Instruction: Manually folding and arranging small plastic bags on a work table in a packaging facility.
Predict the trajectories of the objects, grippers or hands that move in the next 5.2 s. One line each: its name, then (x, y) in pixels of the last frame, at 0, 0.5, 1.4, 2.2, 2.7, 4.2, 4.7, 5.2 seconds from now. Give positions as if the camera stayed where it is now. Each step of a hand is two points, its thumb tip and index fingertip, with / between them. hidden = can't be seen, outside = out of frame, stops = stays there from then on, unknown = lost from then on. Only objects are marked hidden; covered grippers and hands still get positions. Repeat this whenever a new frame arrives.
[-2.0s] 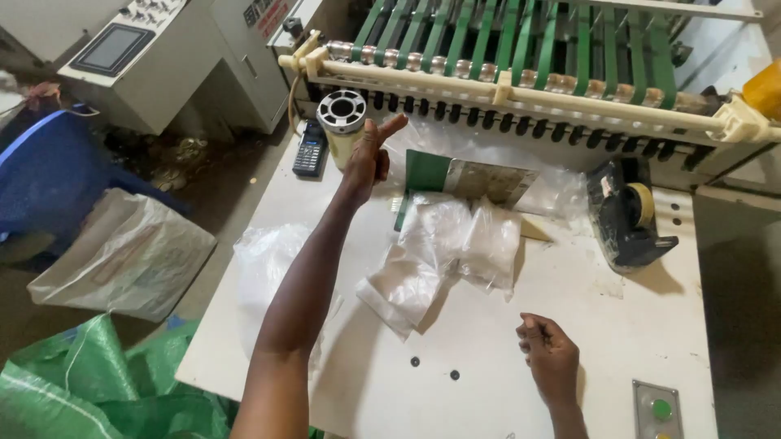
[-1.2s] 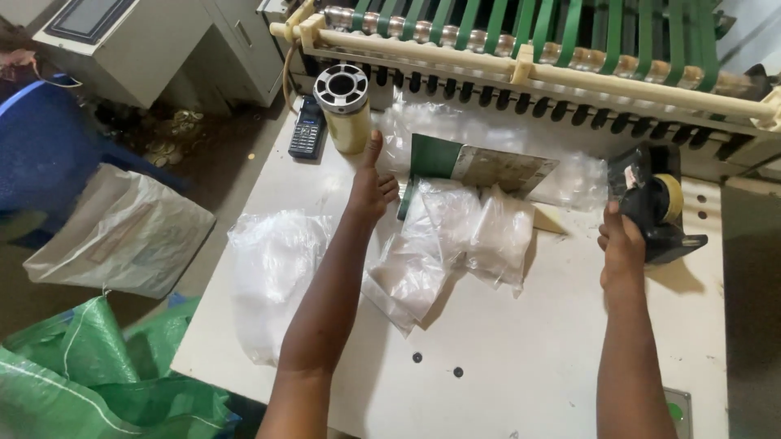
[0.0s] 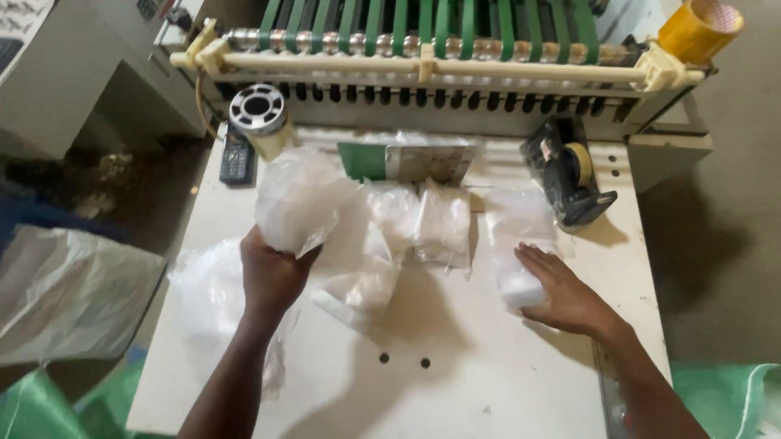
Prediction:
stack of clear plastic bags: (299, 201) (457, 380) outside outside (456, 378) (487, 396) (538, 398) (488, 396)
single clear plastic bag: hidden hidden hidden hidden hidden (486, 352) (464, 363) (460, 381)
left hand: (321, 243)/(293, 231) (413, 325)/(433, 336) outside (428, 398)/(475, 430) (449, 359)/(454, 360) (442, 364)/(439, 354) (424, 365)/(426, 355) (454, 369)/(461, 353)
right hand: (523, 312)/(516, 255) (532, 345)/(485, 336) outside outside (464, 399)/(488, 354) (503, 427)/(487, 391) (549, 415)/(540, 396) (492, 413)/(492, 379)

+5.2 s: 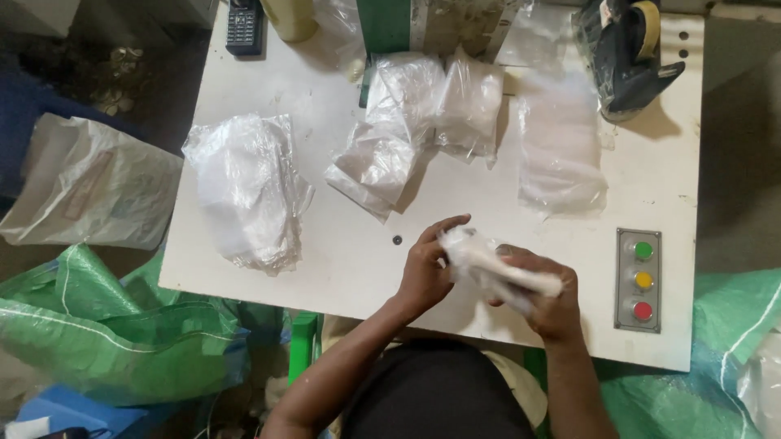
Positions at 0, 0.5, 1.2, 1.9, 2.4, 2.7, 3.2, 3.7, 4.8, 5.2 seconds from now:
stack of clear plastic bags: (498, 268) (494, 226) (448, 249) (458, 244) (513, 264) (455, 289) (450, 312) (445, 309) (423, 227) (457, 244)
single clear plastic bag: (470, 262) (492, 219) (448, 249) (458, 244) (514, 264) (456, 290) (451, 312) (446, 309) (423, 228) (457, 244)
left hand: (465, 252)/(474, 236) (501, 247)/(503, 245) (478, 297)/(481, 268) (459, 260)/(464, 214) (483, 257)/(487, 256) (438, 261)/(434, 243) (448, 280)/(449, 262) (444, 298)/(444, 266) (446, 247)/(440, 259) (461, 259)/(459, 262)
right hand: (498, 292)/(503, 261) (503, 260)/(502, 246) (495, 264)/(479, 254) (432, 223)/(445, 185) (501, 275)/(505, 242) (485, 282)/(490, 270) (459, 280)/(459, 265) (453, 300)/(465, 307) (593, 162)/(594, 168) (471, 255)/(475, 254)

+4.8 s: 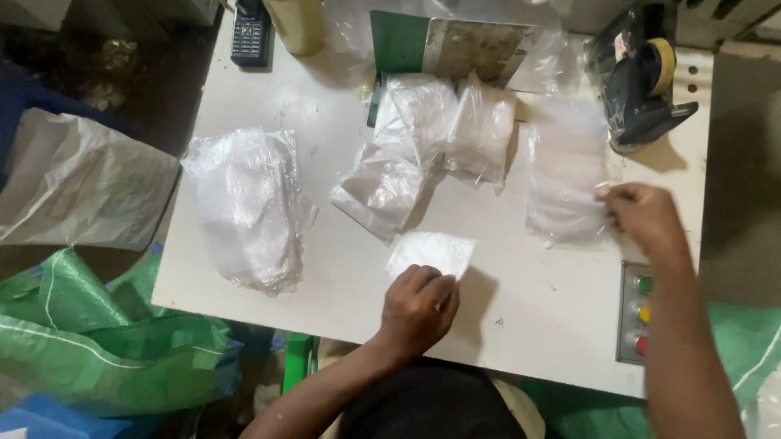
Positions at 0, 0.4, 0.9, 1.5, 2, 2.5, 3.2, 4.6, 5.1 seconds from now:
stack of clear plastic bags: (431, 260) (463, 275) (385, 182) (387, 188) stops
stack of clear plastic bags: (567, 174) (567, 174) (567, 174) (563, 180) (500, 281) (483, 292) (483, 257) (646, 320) (534, 315)
single clear plastic bag: (431, 260) (463, 275) (385, 183) hidden hidden hidden hidden hidden hidden
single clear plastic bag: hidden hidden hidden hidden hidden hidden hidden (491, 306) (542, 283)
left hand: (453, 280)/(447, 294) (469, 294)/(466, 296) (402, 270)/(401, 263) (407, 279)/(408, 278) (478, 279)/(460, 262) (463, 289)/(472, 286) (438, 258)/(410, 239) (477, 267)/(511, 291) (501, 260)/(490, 265)
right hand: (600, 194)/(600, 199) (476, 286)/(480, 283) (387, 225)/(393, 180) (557, 170)/(608, 145) (485, 278)/(493, 259) (488, 321)/(495, 306) (478, 277)/(484, 260) (649, 321)/(662, 319) (538, 344)/(534, 307)

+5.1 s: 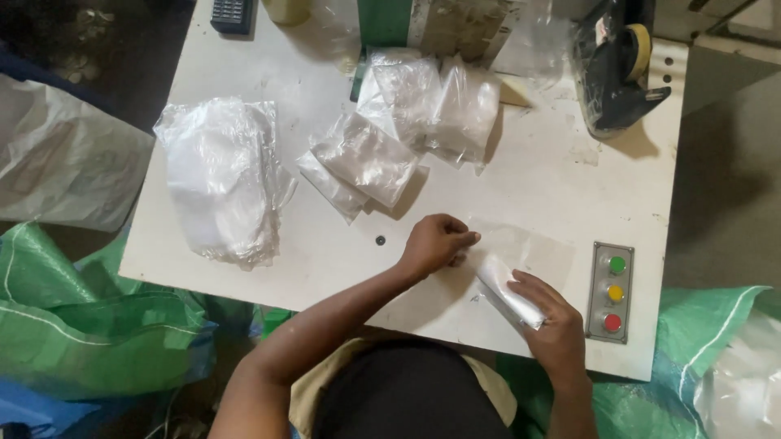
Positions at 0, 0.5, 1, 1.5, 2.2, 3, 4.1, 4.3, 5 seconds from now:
stack of clear plastic bags: (510, 290) (544, 293) (526, 285) (509, 282) (490, 258) (453, 255) (495, 268) (512, 252) (446, 236)
single clear plastic bag: (519, 259) (520, 257) (510, 263) (463, 254) (423, 266) (421, 260) (492, 263) (509, 250) (446, 237)
left hand: (479, 234)/(469, 240) (473, 238)/(453, 226) (476, 229)/(471, 227) (427, 244)/(417, 221) (396, 252)/(393, 249) (392, 251)/(391, 235) (461, 263)/(486, 253) (476, 252)/(476, 251) (484, 284)/(496, 262)
right hand: (513, 318)/(510, 281) (560, 311)/(555, 278) (540, 311)/(536, 273) (514, 284)/(517, 274) (492, 261)/(502, 240) (459, 261)/(456, 239) (495, 275)/(496, 262) (523, 271)/(533, 248) (496, 248)/(487, 248)

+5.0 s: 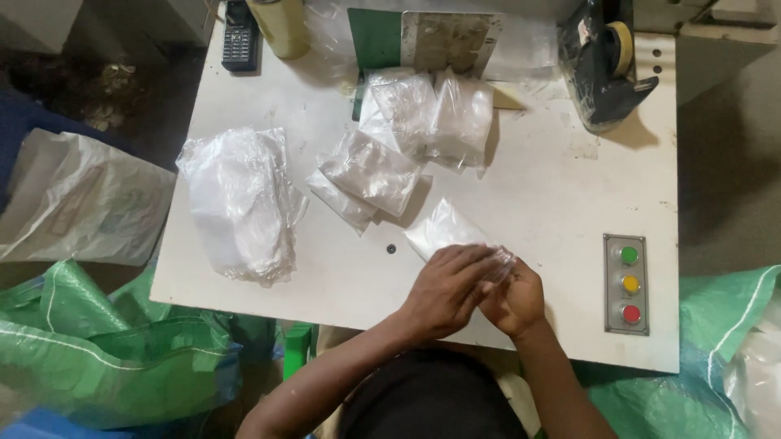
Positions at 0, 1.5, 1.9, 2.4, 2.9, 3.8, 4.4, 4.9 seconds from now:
stack of clear plastic bags: (454, 241) (457, 318) (426, 253) (433, 243) (462, 252) (365, 172) stops
stack of clear plastic bags: hidden (340, 20) (340, 20) (340, 20) (340, 20) (340, 20) (366, 13) (286, 10)
stack of clear plastic bags: hidden (525, 46) (525, 46) (525, 46) (525, 46) (525, 46) (503, 45) (534, 87)
single clear plastic bag: (454, 241) (456, 315) (426, 249) (432, 239) (461, 249) hidden hidden hidden
left hand: (493, 282)/(503, 261) (456, 295)/(449, 267) (423, 263)/(415, 263) (443, 257)/(439, 252) (474, 273)/(470, 272) (277, 67)/(292, 97) (356, 14)/(347, 38) (294, 44)/(276, 34)
right hand: (504, 249)/(495, 249) (460, 294)/(465, 306) (659, 92)/(655, 93) (633, 114)/(632, 127) (478, 261)/(486, 276) (502, 103)/(523, 92) (513, 52)/(535, 47) (563, 117)/(556, 92)

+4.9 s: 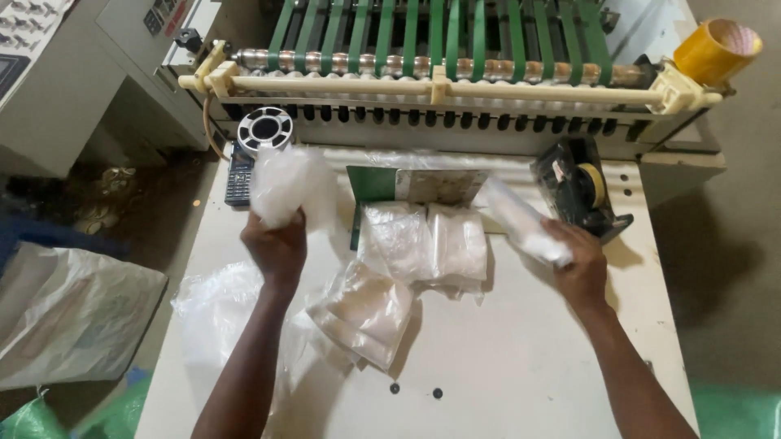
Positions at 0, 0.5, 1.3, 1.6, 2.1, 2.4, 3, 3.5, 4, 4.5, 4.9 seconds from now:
stack of clear plastic bags: (293, 187) (453, 411) outside outside outside outside (495, 437) (510, 429) (634, 417) (520, 437) outside
stack of clear plastic bags: (522, 222) (556, 311) stops
single clear plastic bag: hidden hidden hidden hidden hidden hidden hidden (236, 343) outside (490, 424) (483, 410)
left hand: (298, 205)/(282, 197) (439, 404)/(433, 367) outside outside outside outside (480, 421)/(488, 411) (230, 372)/(225, 374) (456, 391)/(465, 407) (468, 383)/(465, 377) (441, 396)/(440, 395)
right hand: (552, 245)/(543, 224) outside/(494, 354) outside outside outside outside outside/(503, 413) (511, 432)/(507, 409) (636, 430)/(650, 416) outside/(518, 431) outside

